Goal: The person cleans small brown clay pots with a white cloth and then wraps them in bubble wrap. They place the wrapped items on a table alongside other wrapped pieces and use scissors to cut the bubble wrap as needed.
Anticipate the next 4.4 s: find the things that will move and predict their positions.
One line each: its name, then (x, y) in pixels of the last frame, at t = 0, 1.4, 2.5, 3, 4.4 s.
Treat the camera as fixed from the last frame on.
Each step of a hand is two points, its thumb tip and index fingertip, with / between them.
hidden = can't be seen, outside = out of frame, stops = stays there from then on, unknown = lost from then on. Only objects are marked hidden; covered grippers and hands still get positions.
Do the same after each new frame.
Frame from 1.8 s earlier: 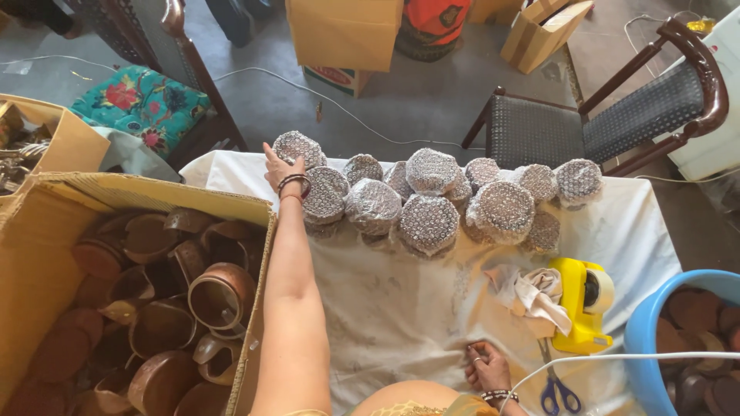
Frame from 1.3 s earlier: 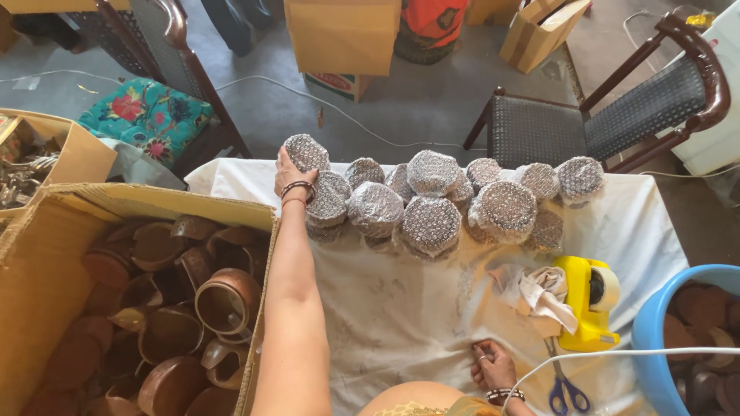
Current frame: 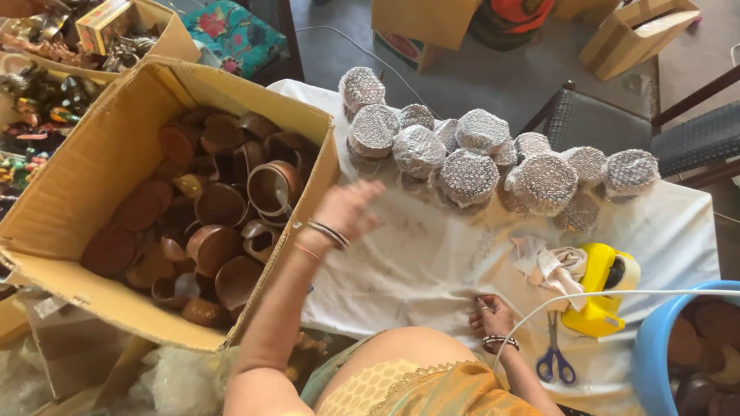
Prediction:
small brown clay pot: (274, 188) (422, 258) (442, 278) stops
black phone with white cable: hidden hidden (511, 409) outside outside
left hand: (377, 221)/(379, 186) (413, 245)/(415, 229) (498, 388)/(506, 393) (500, 397)/(505, 405) outside
right hand: (480, 300)/(477, 301) (474, 294)/(472, 295) outside/(509, 399) outside outside

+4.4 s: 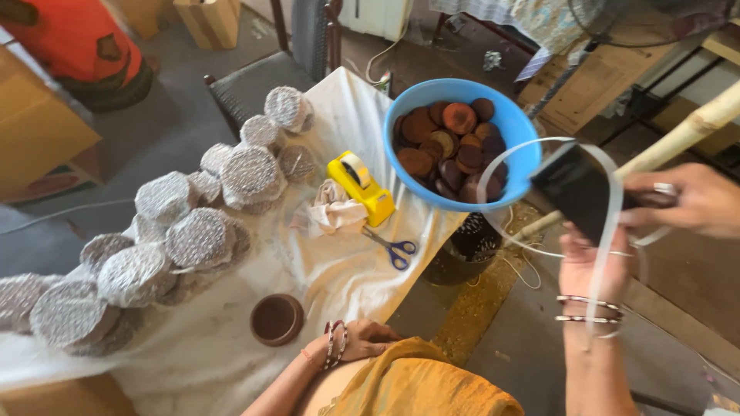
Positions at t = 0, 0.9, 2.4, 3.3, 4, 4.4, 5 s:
small brown clay pot: (277, 320) (272, 317) (311, 295) (278, 297) (302, 332) (279, 338) (259, 341)
white cloth: (334, 210) (331, 211) (313, 263) (291, 261) (299, 285) (272, 306) (264, 311)
left hand: (394, 347)/(402, 343) (296, 331)/(267, 292) (323, 302)/(280, 284) (283, 321)/(281, 291) (304, 364)/(296, 342) (305, 355)/(292, 347) (290, 353)/(258, 313)
right hand: (623, 230)/(604, 213) (319, 245)/(313, 230) (304, 274)/(290, 292) (276, 260)/(262, 269) (283, 294)/(279, 291) (256, 310)/(244, 294) (250, 343)/(236, 310)

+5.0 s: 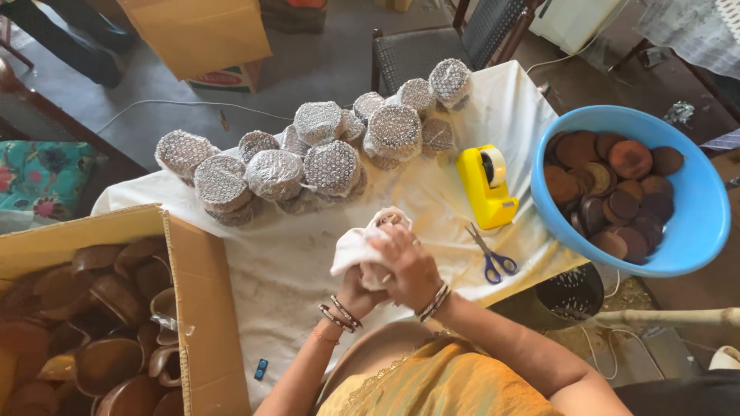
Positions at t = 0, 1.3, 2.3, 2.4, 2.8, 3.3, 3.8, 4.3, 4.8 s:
small brown clay pot: (375, 268) (378, 250) (373, 234) (375, 230) (372, 229) (377, 235) (382, 238) (380, 236) (375, 231)
white cloth: (365, 246) (373, 230) (375, 247) (375, 244) (370, 244) (376, 250) (387, 262) (385, 258) (377, 246)
left hand: (397, 292)/(382, 244) (364, 241)/(379, 226) (362, 230)/(379, 223) (363, 229)/(379, 223) (358, 230)/(372, 223) (363, 233)/(389, 228) (374, 230)/(388, 214) (370, 227)/(381, 221) (362, 223)/(378, 216)
right hand: (373, 265)/(375, 232) (387, 238)/(383, 214) (361, 264)/(365, 249) (373, 255)/(367, 245) (369, 238)/(363, 230) (370, 237)/(368, 230) (370, 266)/(367, 242) (364, 266)/(370, 242) (363, 257)/(359, 240)

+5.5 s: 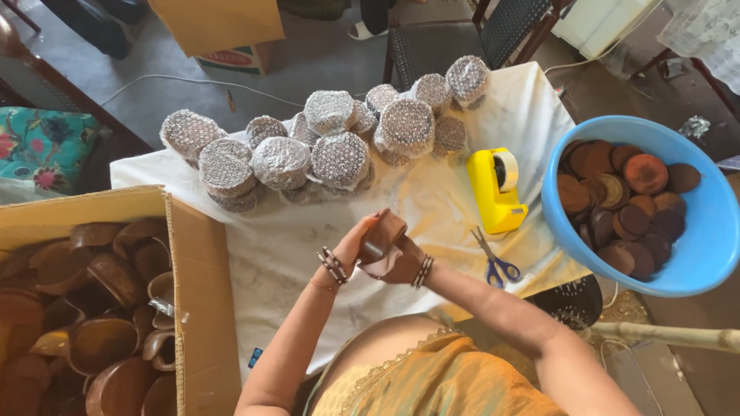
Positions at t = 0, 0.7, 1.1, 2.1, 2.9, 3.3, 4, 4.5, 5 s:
small brown clay pot: (380, 236) (378, 221) (376, 217) (382, 234) (377, 232) (376, 239) (351, 230) (390, 237) (378, 242)
white cloth: (382, 260) (370, 239) (371, 231) (384, 256) (381, 253) (380, 264) (396, 225) (396, 185) (381, 244)
left hand: (373, 216)/(388, 212) (363, 215)/(388, 214) (355, 207)/(375, 205) (373, 219)/(385, 214) (363, 217)/(378, 212) (367, 220)/(384, 207) (334, 217)/(352, 209) (399, 258)/(380, 204) (387, 228)/(368, 195)
right hand: (364, 262)/(363, 250) (366, 269)/(361, 251) (374, 223)/(375, 209) (367, 264)/(364, 244) (359, 253)/(359, 231) (365, 264)/(358, 241) (393, 239)/(393, 224) (402, 200)/(390, 203) (381, 253)/(390, 221)

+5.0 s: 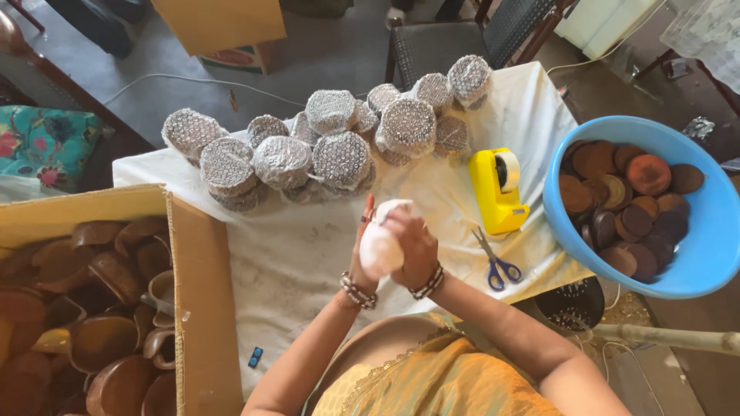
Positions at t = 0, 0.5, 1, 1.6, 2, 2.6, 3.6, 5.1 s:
small brown clay pot: (379, 238) (396, 233) (393, 228) (391, 228) (393, 224) (414, 252) (371, 209) (355, 219)
white cloth: (383, 239) (416, 187) (415, 192) (396, 228) (385, 247) (421, 185) (414, 204) (399, 226)
left hand: (388, 224)/(369, 191) (405, 259)/(390, 201) (403, 246)/(386, 200) (400, 231)/(376, 195) (398, 223)/(373, 190) (423, 286)/(434, 247) (364, 224)/(349, 181) (330, 202)/(357, 194)
right hand: (382, 248)/(392, 216) (407, 208)/(397, 201) (403, 212)/(403, 197) (389, 231)/(396, 211) (387, 245)/(398, 224) (415, 205)/(403, 198) (413, 209)/(402, 201) (398, 237)/(390, 223)

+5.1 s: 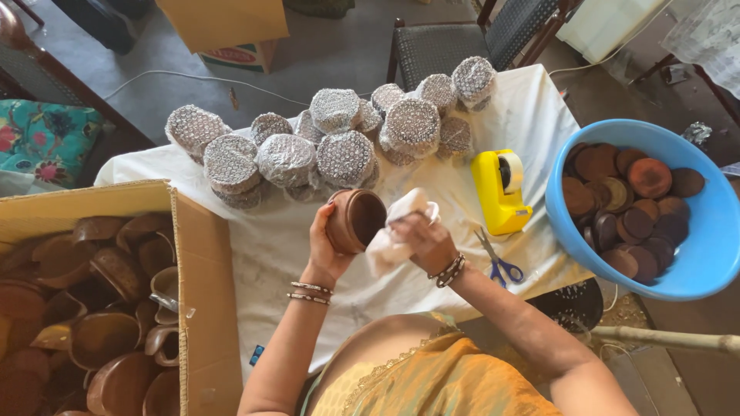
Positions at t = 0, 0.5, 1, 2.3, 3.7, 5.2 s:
small brown clay pot: (355, 221) (388, 231) (388, 233) (373, 243) (409, 244) (388, 248)
white cloth: (399, 229) (410, 200) (403, 220) (447, 230) stops
left hand: (330, 204)/(357, 196) (395, 248)/(390, 192) (385, 221)/(389, 197) (338, 254)/(340, 246) (428, 243)/(425, 220) (395, 235)/(390, 219)
right hand: (397, 239)/(390, 225) (380, 231)/(385, 201) (393, 219)/(395, 204) (429, 264)/(434, 232) (678, 224)/(679, 222) (512, 224)/(533, 203)

